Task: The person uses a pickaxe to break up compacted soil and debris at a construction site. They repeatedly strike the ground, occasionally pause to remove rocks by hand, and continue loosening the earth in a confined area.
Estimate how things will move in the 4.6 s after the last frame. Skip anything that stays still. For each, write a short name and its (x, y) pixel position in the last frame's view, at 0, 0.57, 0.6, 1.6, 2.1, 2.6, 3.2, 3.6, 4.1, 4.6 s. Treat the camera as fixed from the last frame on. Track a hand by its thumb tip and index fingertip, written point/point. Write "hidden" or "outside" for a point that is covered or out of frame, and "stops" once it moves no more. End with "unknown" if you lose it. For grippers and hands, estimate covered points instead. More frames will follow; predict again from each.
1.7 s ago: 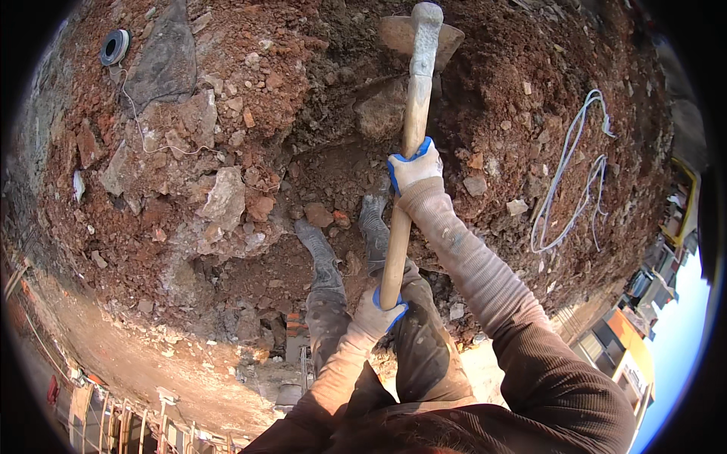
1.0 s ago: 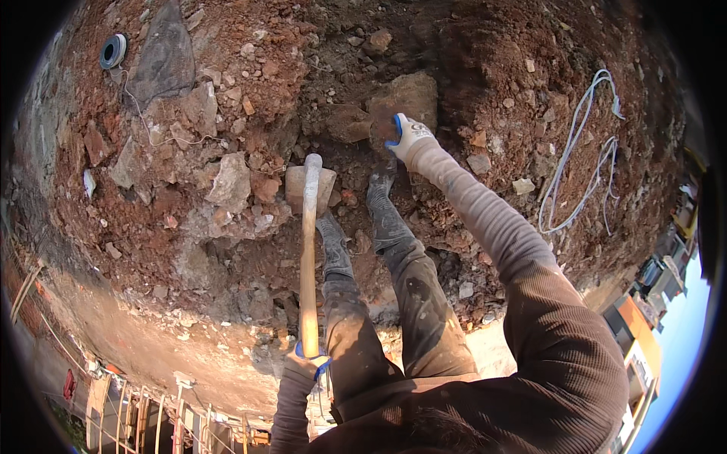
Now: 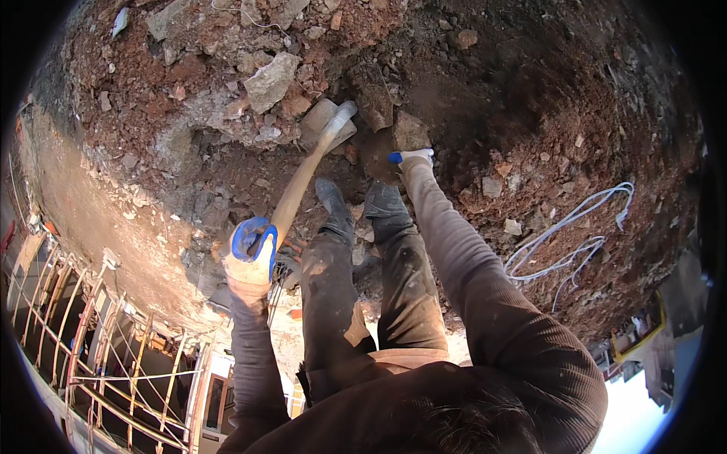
wooden-handled digging hoe: (302, 178) (246, 240) (243, 246) (206, 257) (197, 255) (280, 227) (449, 140) (394, 118) (354, 145) (277, 221)
large brown rock: (394, 148) (389, 163) (385, 164) (295, 243) (208, 203) stops
left hand: (268, 232)/(261, 223) (241, 272)/(239, 268) (240, 275)/(237, 271) (195, 275)/(201, 256) (184, 270)/(188, 248) (277, 298)/(265, 280) (397, 236)/(393, 218) (377, 198)/(371, 192) (338, 215)/(333, 205) (252, 283)/(251, 275)
right hand: (390, 154)/(426, 153) (394, 164)/(425, 155) (390, 169)/(418, 156) (257, 287)/(263, 262) (234, 259)/(233, 243) (284, 177)/(290, 186) (459, 98)/(461, 101) (401, 76)/(421, 79) (371, 99)/(388, 101) (286, 187)/(300, 187)

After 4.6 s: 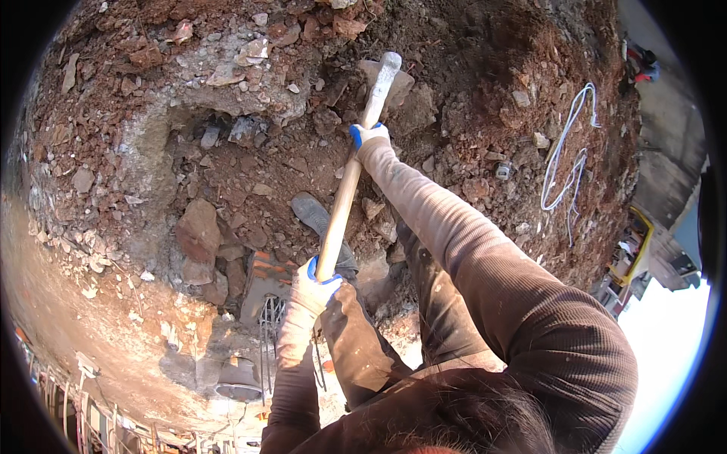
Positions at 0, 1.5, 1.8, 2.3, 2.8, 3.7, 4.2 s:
wooden-handled digging hoe: (354, 165) (353, 187) (280, 229) (412, 160) (430, 73) (406, 163) (413, 162)
left hand: (339, 278)/(329, 269) (353, 281)/(335, 264) (248, 339)/(240, 331) (359, 288)/(349, 280) (438, 140)/(426, 126) (433, 247)/(422, 233) (441, 246)/(425, 233)
right hand: (346, 128)/(360, 129) (342, 162)/(354, 165) (271, 210)/(275, 215) (392, 165)/(398, 163) (431, 53)/(437, 59) (387, 134)/(396, 136) (392, 130)/(403, 128)

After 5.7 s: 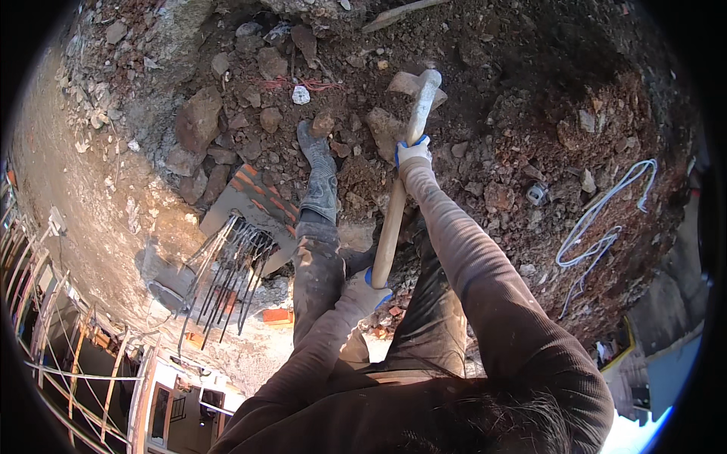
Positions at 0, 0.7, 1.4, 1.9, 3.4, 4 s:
wooden-handled digging hoe: (403, 176) (530, 78) (407, 212) (470, 30) (259, 176) (367, 186)
left hand: (394, 290)/(383, 274) (483, 170)/(476, 154) (378, 322)/(370, 313) (386, 106)/(383, 85) (206, 263)/(202, 246) (337, 285)/(326, 268)
right hand: (402, 144)/(422, 141) (536, 48)/(547, 57) (406, 184)/(423, 187) (472, 10)/(479, 24) (269, 144)/(287, 151) (351, 143)/(367, 145)

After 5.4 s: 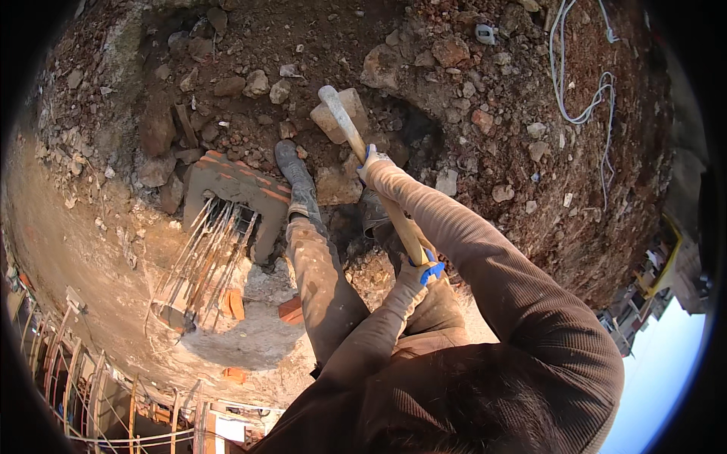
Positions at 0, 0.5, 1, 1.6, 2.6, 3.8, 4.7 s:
wooden-handled digging hoe: (375, 176) (545, 243) (574, 293) (547, 276) (475, 159) (523, 33) hidden
left hand: (432, 258)/(426, 247) (517, 390)/(514, 368) (344, 321)/(334, 314) (165, 245)/(172, 242) (115, 284)/(128, 276) (48, 74)/(51, 82) unknown
right hand: (358, 167)/(372, 150) (547, 220)/(542, 218) (570, 292)/(567, 294) (538, 274)/(540, 275) (465, 216)/(474, 198) (517, 32)/(528, 71) unknown

